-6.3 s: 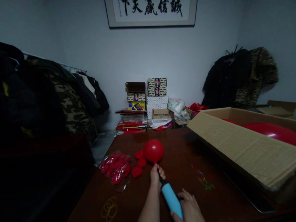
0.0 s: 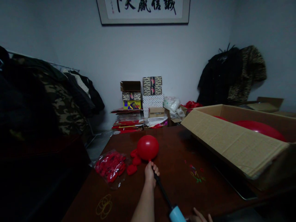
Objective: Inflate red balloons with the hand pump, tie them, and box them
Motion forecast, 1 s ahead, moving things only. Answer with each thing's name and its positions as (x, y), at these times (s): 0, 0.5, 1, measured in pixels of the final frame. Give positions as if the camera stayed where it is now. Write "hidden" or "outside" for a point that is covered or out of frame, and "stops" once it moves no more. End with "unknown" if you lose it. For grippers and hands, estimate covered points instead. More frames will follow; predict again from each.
blue and black hand pump: (174, 212) (181, 221) (171, 203)

